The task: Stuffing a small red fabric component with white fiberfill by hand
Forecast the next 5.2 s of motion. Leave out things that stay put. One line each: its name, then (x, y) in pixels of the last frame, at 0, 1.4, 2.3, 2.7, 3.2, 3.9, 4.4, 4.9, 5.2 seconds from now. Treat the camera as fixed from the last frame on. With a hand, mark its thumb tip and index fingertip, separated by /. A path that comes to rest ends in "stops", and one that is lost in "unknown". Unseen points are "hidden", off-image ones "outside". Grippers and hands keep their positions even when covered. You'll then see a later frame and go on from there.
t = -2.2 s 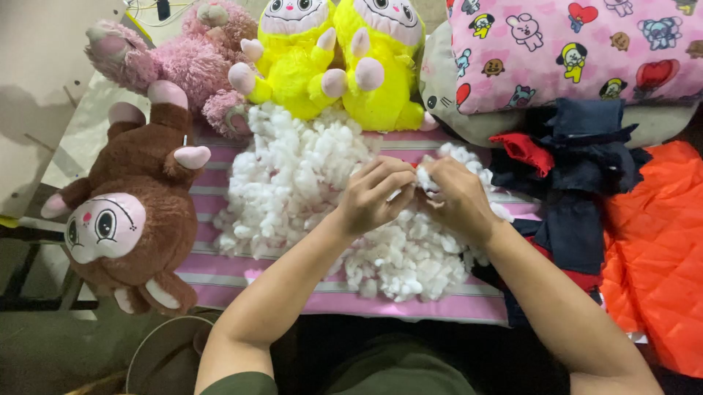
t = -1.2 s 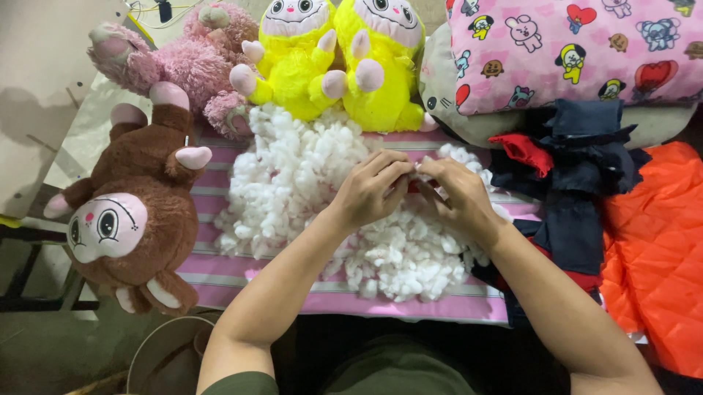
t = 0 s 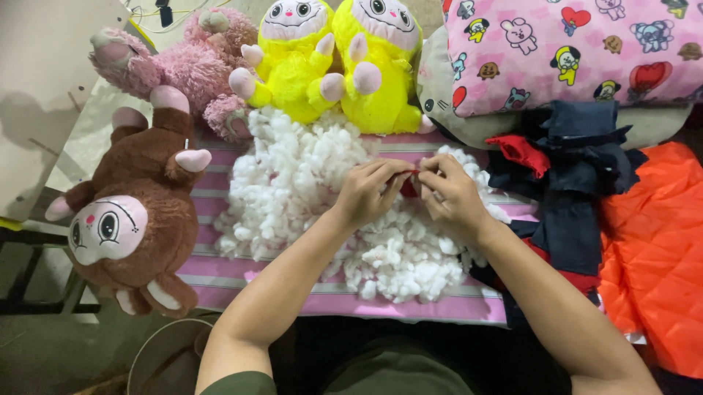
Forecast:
small red fabric pouch: (410, 184) (446, 152) (443, 155) (448, 151) (405, 288) (427, 238) (420, 134) (415, 172) (415, 169)
white fiberfill tuft: hidden hidden hidden hidden (394, 151) (393, 150) (392, 154) (410, 165) (407, 162)
left hand: (406, 173)/(410, 171) (390, 164)/(396, 142) (399, 170)/(405, 160) (389, 155)/(392, 154) (387, 152)/(387, 151) (386, 154)/(392, 146) (387, 155)/(394, 146) (400, 163)/(410, 160) (396, 158)/(404, 156)
right hand: (422, 180)/(419, 183) (453, 152)/(455, 147) (434, 169)/(457, 156) (441, 167)/(456, 147) (422, 306)/(411, 284) (429, 255)/(438, 225) (417, 141)/(425, 127) (394, 170)/(403, 157) (393, 173)/(406, 154)

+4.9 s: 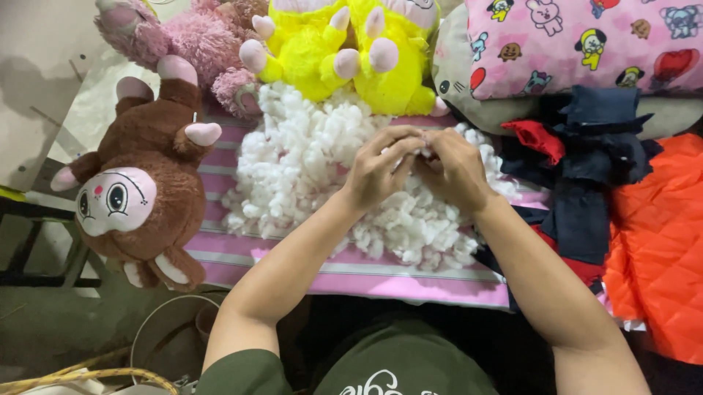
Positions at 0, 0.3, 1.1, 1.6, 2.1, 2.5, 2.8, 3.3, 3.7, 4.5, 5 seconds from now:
small red fabric pouch: (431, 157) (431, 153) (427, 153) (420, 151) (419, 147) (418, 144) (419, 146) (419, 143) (425, 147) (413, 141) (414, 147)
white fiberfill tuft: (425, 149) (422, 145) (412, 143) (423, 140) (420, 144) (417, 143) hidden hidden hidden hidden hidden
left hand: (416, 146)/(427, 144) (411, 142)/(421, 139) (403, 138)/(419, 135) (409, 140)/(418, 135) (411, 143)/(412, 139) (411, 140)/(413, 141) (413, 143)/(415, 142) (410, 139)/(413, 141) (415, 144)/(418, 146) (412, 148)/(415, 131) (412, 145)/(415, 139)
right hand: (408, 154)/(418, 141) (407, 157)/(422, 138) (410, 157)/(418, 139) (432, 140)/(428, 138) (431, 141)/(423, 139) (420, 146)/(420, 144) (426, 146)/(421, 142) (428, 150)/(415, 146) (423, 149)/(421, 145) (428, 143)/(422, 140) (405, 152)/(422, 148)

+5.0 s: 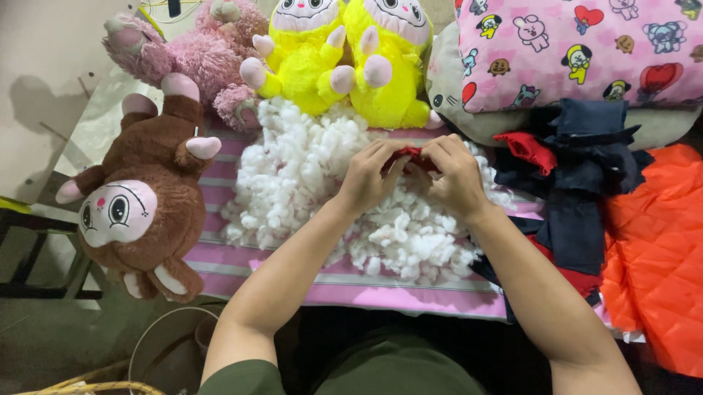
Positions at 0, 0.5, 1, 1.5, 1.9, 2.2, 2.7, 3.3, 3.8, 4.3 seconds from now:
small red fabric pouch: (410, 158) (412, 166) (434, 138) (442, 129) (440, 132) (426, 133) (428, 139) (423, 160) (414, 158) (410, 158)
left hand: (408, 155)/(411, 149) (405, 156)/(413, 151) (375, 128)/(379, 122) (382, 159)/(383, 145) (392, 146)/(393, 148) (407, 154)/(411, 152) (399, 150)/(409, 148) (408, 154)/(410, 152) (395, 150)/(413, 139) (395, 148)/(411, 146)
right hand: (401, 162)/(418, 159) (416, 156)/(424, 163) (447, 137)/(455, 143) (443, 134)/(458, 132) (446, 139)/(457, 132) (415, 152)/(439, 135) (427, 151)/(438, 138) (404, 170)/(414, 150) (415, 165)/(413, 155) (402, 173)/(416, 159)

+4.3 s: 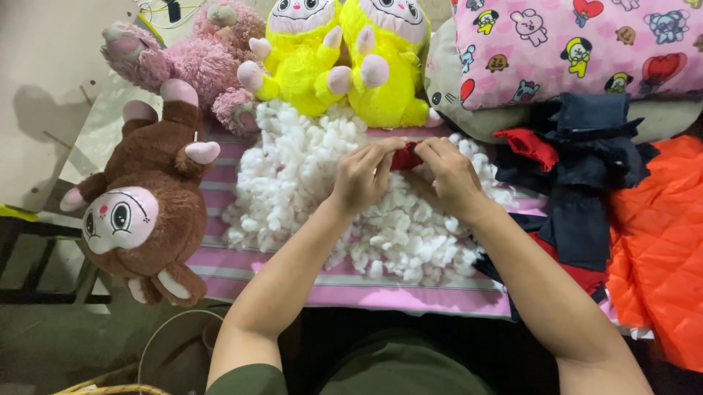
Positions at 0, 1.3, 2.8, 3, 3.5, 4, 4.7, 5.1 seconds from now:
small red fabric pouch: (406, 157) (419, 146) (409, 157) (413, 155) (459, 120) (445, 125) (416, 143) (408, 155)
white fiberfill tuft: hidden hidden hidden hidden hidden hidden (412, 156) (399, 148)
left hand: (391, 147)/(407, 144) (402, 153)/(411, 149) (399, 163)/(405, 162) (401, 164)/(410, 153) (424, 184)/(441, 149) (418, 180)/(421, 174) (407, 158)/(419, 153) (396, 147)/(403, 144)
right hand: (400, 171)/(413, 158) (405, 165)/(428, 132) (416, 160)/(410, 150) (410, 159)/(410, 147) (476, 124)/(478, 111) (465, 125)/(468, 113) (420, 148)/(419, 137) (404, 163)/(412, 138)

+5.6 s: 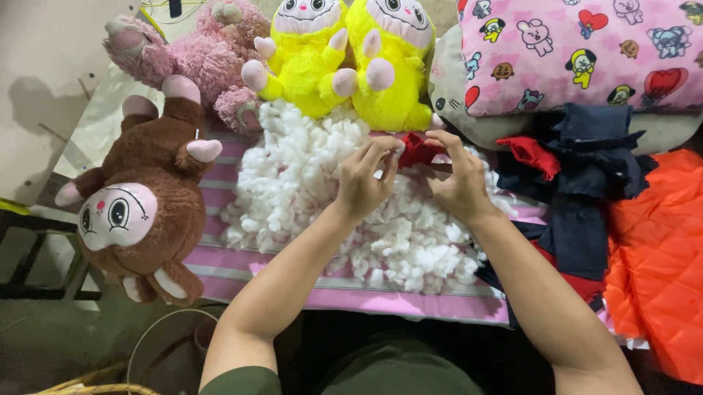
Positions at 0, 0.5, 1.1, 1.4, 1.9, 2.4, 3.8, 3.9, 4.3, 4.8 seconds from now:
small red fabric pouch: (417, 149) (411, 161) (417, 162) (416, 158) (415, 167) (414, 154) (419, 158) stops
white fiberfill tuft: hidden hidden hidden hidden hidden hidden (396, 148) (400, 157) (411, 162) (410, 173)
left hand: (396, 149)/(403, 145) (406, 151)/(410, 145) (412, 162)/(408, 159) (402, 171)/(408, 156) (405, 171)/(411, 164) (360, 143)/(366, 130) (393, 146)/(392, 144) (399, 154)/(399, 150) (404, 159)/(410, 157) (408, 174)/(410, 169)
right hand: (417, 164)/(427, 135) (409, 171)/(410, 154) (414, 170)/(416, 152) (414, 168)/(416, 151) (412, 173)/(412, 161) (420, 170)/(417, 153) stops

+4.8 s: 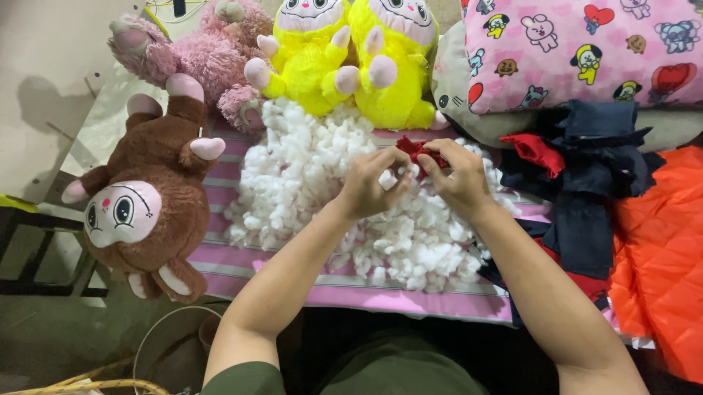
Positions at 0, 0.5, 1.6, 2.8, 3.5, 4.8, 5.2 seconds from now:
small red fabric pouch: (421, 155) (415, 165) (417, 165) (409, 150) (434, 136) (427, 166) (436, 168)
white fiberfill tuft: (412, 170) (411, 153) (415, 158) hidden hidden hidden hidden
left hand: (410, 171)/(412, 167) (403, 155)/(409, 150) (402, 154)/(410, 152) (414, 162)/(400, 129) (420, 177)/(412, 121) (425, 167)/(421, 152) (434, 173)/(432, 151)
right hand: (417, 154)/(422, 149) (413, 167)/(417, 152) (415, 163)/(418, 159) (424, 154)/(424, 157) (451, 139)/(456, 133) (442, 166)/(444, 160) (445, 164)/(452, 158)

